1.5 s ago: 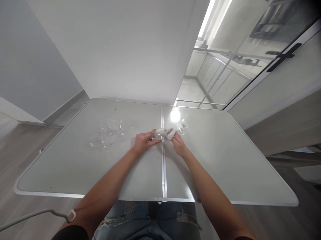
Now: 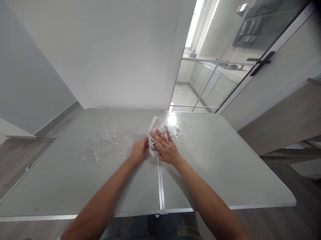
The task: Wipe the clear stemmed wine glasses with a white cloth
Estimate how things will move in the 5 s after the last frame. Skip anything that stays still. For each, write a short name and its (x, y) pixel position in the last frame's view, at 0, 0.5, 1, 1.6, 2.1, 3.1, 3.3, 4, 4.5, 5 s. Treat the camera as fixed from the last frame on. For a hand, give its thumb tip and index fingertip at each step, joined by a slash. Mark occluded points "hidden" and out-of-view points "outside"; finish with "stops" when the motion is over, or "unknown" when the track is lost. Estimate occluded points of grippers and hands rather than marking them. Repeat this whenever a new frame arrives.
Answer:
clear stemmed wine glass: (153, 145) (160, 149) (155, 142) (159, 149) (161, 143) (152, 138) (150, 137) (144, 138) (148, 140) (145, 139)
white cloth: (156, 132) (162, 139) (161, 137) (162, 142) (162, 143) (156, 144) (156, 144) (152, 147) (156, 153) (153, 149)
left hand: (149, 144)/(150, 144) (153, 150)/(153, 151) (151, 143)/(151, 148) (153, 151)/(154, 152) (155, 147)/(154, 154) (151, 144)/(149, 151) (151, 143)/(148, 147) (141, 139)/(143, 132) (144, 143)/(147, 134) (143, 142)/(145, 132)
right hand: (156, 150)/(153, 150) (161, 141)/(158, 141) (166, 140)/(159, 132) (159, 142)/(157, 144) (171, 135)/(161, 132) (152, 145)/(152, 142) (152, 144)/(152, 143) (157, 145)/(150, 143) (153, 151)/(152, 149) (156, 149)/(155, 147)

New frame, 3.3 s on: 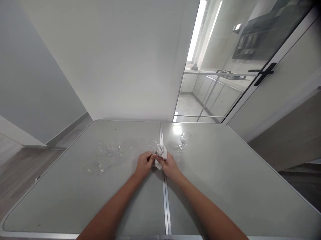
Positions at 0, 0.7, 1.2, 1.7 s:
white cloth: (161, 156) (157, 160) (161, 166) (157, 162)
left hand: (156, 155)/(153, 159) (146, 151)/(148, 144) (149, 156)/(152, 145) (148, 154)/(149, 143)
right hand: (157, 156)/(157, 155) (161, 157)/(155, 156) (158, 164)/(157, 162) (161, 162)/(159, 159)

